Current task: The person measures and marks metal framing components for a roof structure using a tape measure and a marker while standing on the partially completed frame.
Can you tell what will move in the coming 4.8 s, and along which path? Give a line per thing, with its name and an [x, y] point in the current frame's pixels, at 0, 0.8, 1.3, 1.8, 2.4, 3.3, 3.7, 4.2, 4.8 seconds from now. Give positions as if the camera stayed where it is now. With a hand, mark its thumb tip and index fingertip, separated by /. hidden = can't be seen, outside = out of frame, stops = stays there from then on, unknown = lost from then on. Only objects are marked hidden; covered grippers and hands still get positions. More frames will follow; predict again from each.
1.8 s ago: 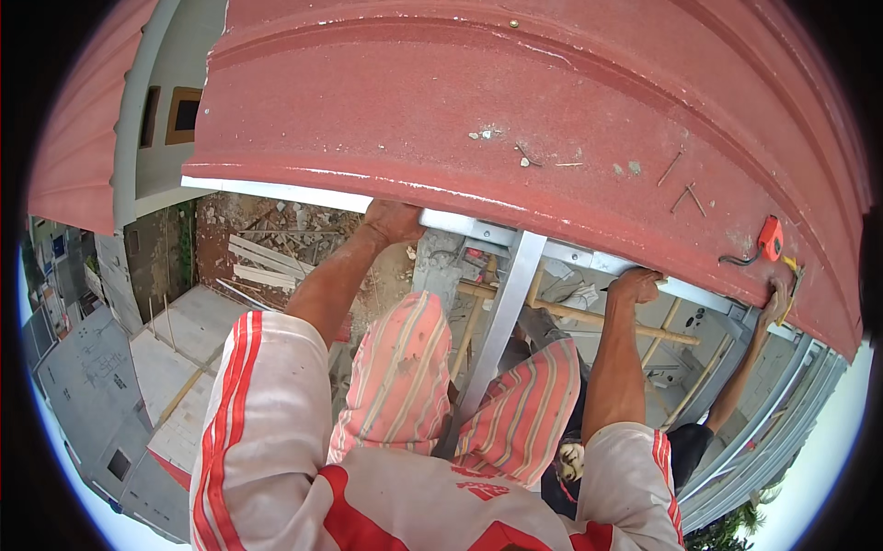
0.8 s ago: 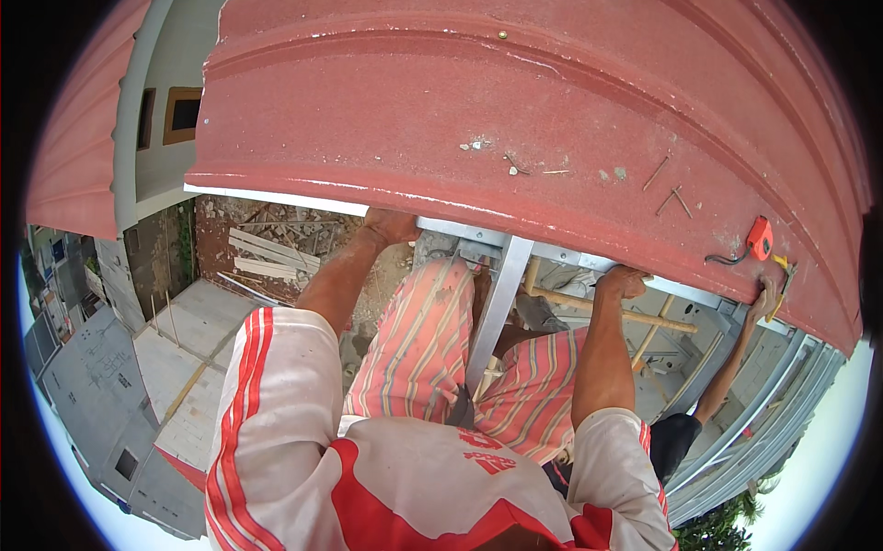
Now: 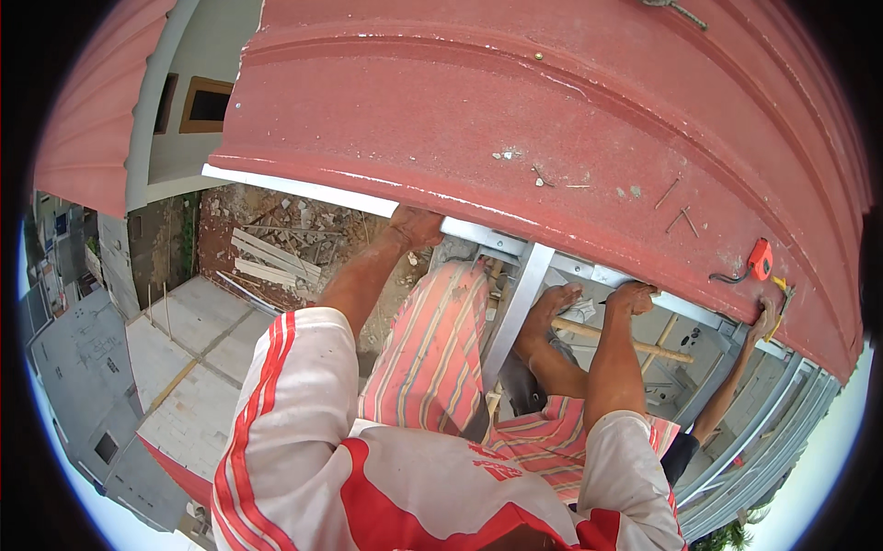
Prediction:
black marker with white cap: [632, 296] [636, 294] [644, 284] [656, 267] [669, 203] [674, 183] stops
yellow-handled tin snips: [784, 300] [784, 300] [784, 300] [784, 300] [784, 300] [788, 332] [793, 291] [863, 253] [534, 69]
left hand: [448, 227]/[455, 202] [452, 224]/[468, 199] [459, 221]/[473, 197] [445, 222]/[457, 196] [438, 226]/[449, 198] [428, 238]/[435, 224] [435, 231]/[440, 215] [446, 231]/[467, 197] [440, 233]/[441, 193]
right hand: [646, 282]/[653, 295] [653, 276]/[663, 293] [661, 300]/[658, 304] [660, 273]/[666, 272] [691, 225]/[707, 208] [772, 290]/[773, 291] [794, 302]/[793, 299] [845, 285]/[839, 282] [581, 130]/[590, 145]

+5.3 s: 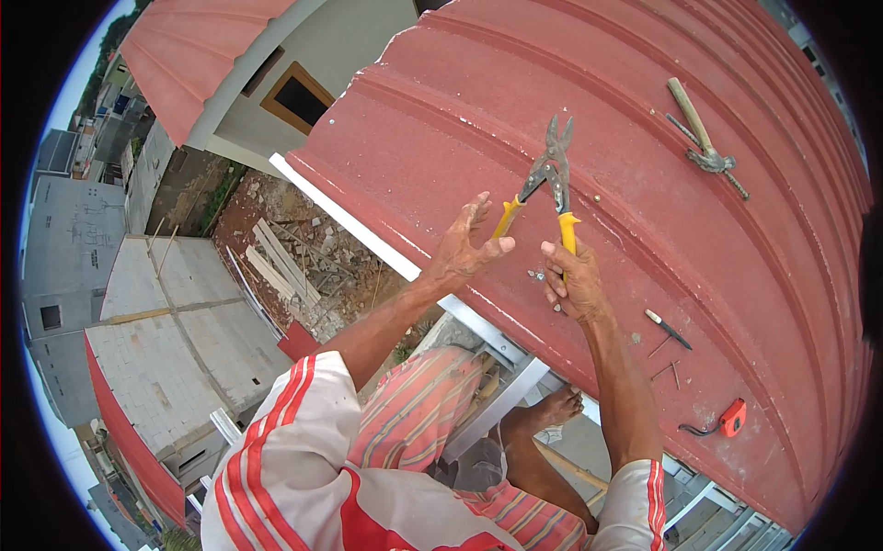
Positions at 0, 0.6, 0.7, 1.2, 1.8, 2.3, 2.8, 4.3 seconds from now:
yellow-handled tin snips: [549, 179] [482, 184] [454, 177] [273, 243] [276, 259] [548, 206] [603, 265] [598, 260]
left hand: [508, 244]/[482, 201] [502, 223]/[503, 209] [475, 215]/[480, 201] [278, 267]/[283, 262] [289, 268]/[294, 257] [497, 237]/[497, 222] [556, 298]/[591, 261] [539, 359]/[580, 338]
right hand: [549, 246]/[557, 253] [454, 282]/[470, 242] [461, 299]/[484, 256] [524, 237]/[553, 202] [513, 241]/[539, 203] [600, 305]/[620, 282] [661, 402]/[674, 404] [671, 442]/[687, 448]

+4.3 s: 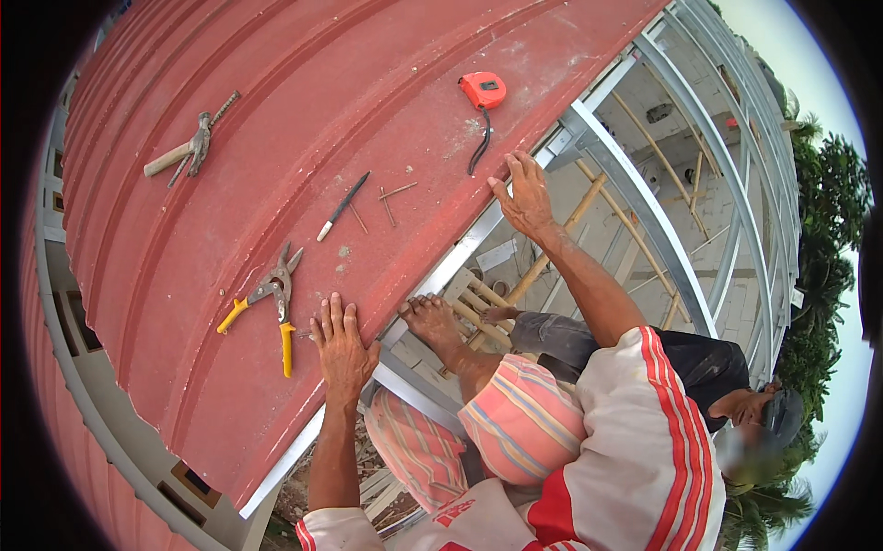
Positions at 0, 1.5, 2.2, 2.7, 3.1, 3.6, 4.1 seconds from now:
black marker with white cap: [344, 205] [344, 205] [343, 214] [340, 191] [384, 191] [323, 223] [251, 267]
yellow-handled tin snips: [273, 292] [273, 292] [273, 292] [273, 292] [273, 292] [278, 286] [225, 245]
right hand: [492, 183]/[507, 158] [582, 149]/[597, 144] [369, 211]/[349, 199] [366, 196]/[359, 186] [389, 208]/[395, 198] [289, 324]/[277, 313] [254, 278]/[256, 264]

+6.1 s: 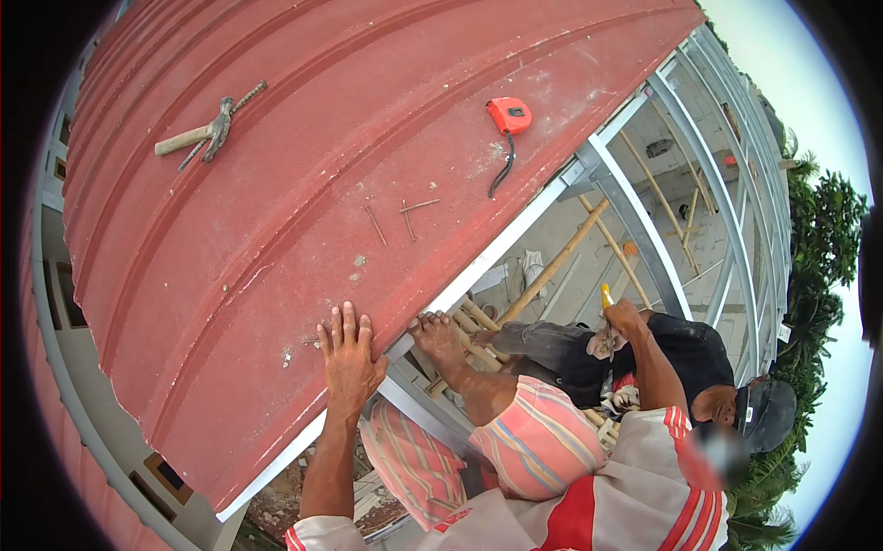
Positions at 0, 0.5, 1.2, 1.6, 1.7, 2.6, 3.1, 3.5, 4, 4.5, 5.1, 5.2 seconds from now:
black marker with white cap: hidden [550, 141] [491, 132] [378, 281] [361, 301] [551, 205] [641, 223] [643, 222] [639, 230] [647, 240] [639, 225] [634, 222]
yellow-handled tin snips: [608, 314] [611, 416] stops
orange-red tape measure: [509, 116] [509, 116] [475, 140] [360, 297] [346, 314] [326, 332] [361, 300] [354, 300] [351, 303] [353, 301] [347, 298] [341, 300]
left hand: [368, 360]/[352, 321] [373, 362]/[357, 320] [380, 365]/[359, 321] [388, 363]/[329, 311] [388, 363]/[317, 310] [311, 329]/[316, 322] [355, 308]/[347, 297] [354, 311]/[336, 304] [359, 319]/[328, 307] [365, 315]/[326, 308] [342, 298]/[317, 301] [337, 299]/[312, 302]
right hand: [591, 312]/[593, 314] [540, 146]/[557, 149] [463, 151]/[487, 133] [357, 309]/[369, 286] [344, 329]/[359, 295] [543, 205]/[542, 212] [633, 214]/[635, 222] [638, 206]/[636, 218] [636, 206]/[637, 213] [644, 213]/[645, 228] [635, 211]/[637, 207] [633, 212]/[634, 206]

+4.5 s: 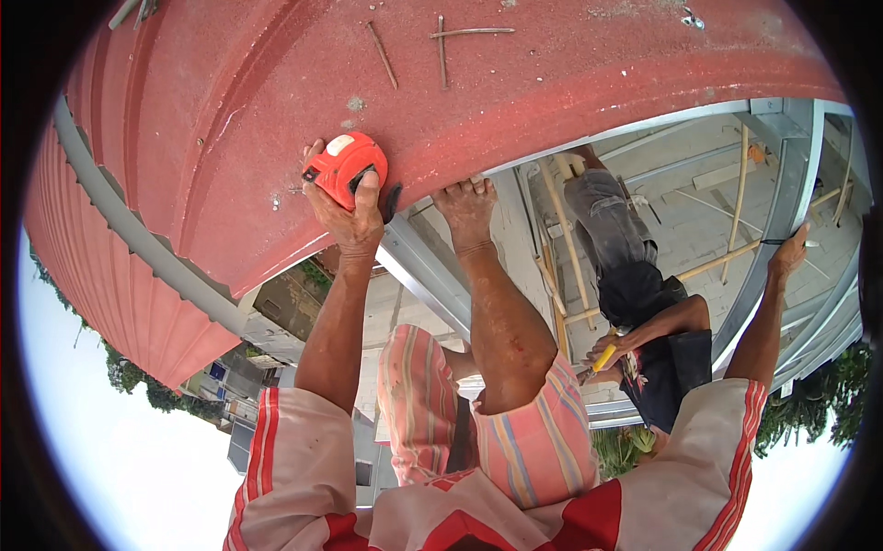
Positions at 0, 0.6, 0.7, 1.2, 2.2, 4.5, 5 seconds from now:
black marker with white cap: [784, 242] [790, 224] [789, 216] [789, 213] [787, 207] hidden hidden
orange-red tape measure: [346, 168] [333, 151] [323, 152] [323, 147] [448, 280] [474, 289] [470, 284]
left hand: [373, 172]/[327, 150] [343, 147]/[317, 136] [336, 148]/[312, 137] [330, 144]/[317, 134] [451, 289]/[433, 266] [484, 295]/[457, 282] [480, 290]/[453, 278]
right hand: [803, 222]/[791, 227] [799, 210]/[803, 205] [796, 209]/[801, 202] [793, 198]/[802, 191] [801, 194]/[794, 196] unknown

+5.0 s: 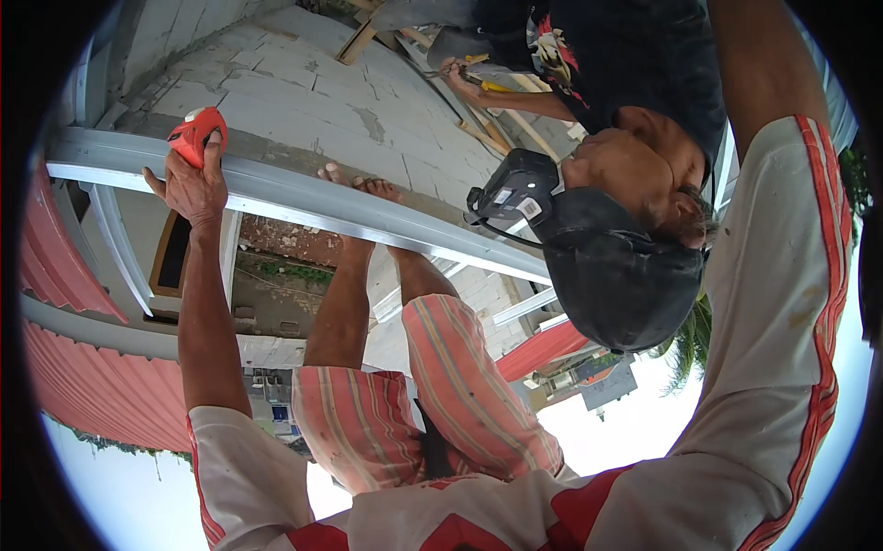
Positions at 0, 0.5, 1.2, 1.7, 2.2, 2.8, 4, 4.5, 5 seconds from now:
black marker with white cap: hidden hidden hidden hidden hidden hidden [720, 14] [728, 12] [739, 187]
orange-red tape measure: [197, 136] [189, 152] hidden hidden hidden [138, 224] [628, 92] [633, 146] [615, 118]
left hand: [219, 136]/[186, 146] [206, 151]/[177, 159] [195, 162]/[167, 158] [198, 156]/[172, 154] [199, 146]/[171, 145] [137, 235]/[136, 224] [640, 102]/[627, 80] [615, 150]/[626, 134] [606, 125]/[616, 110]

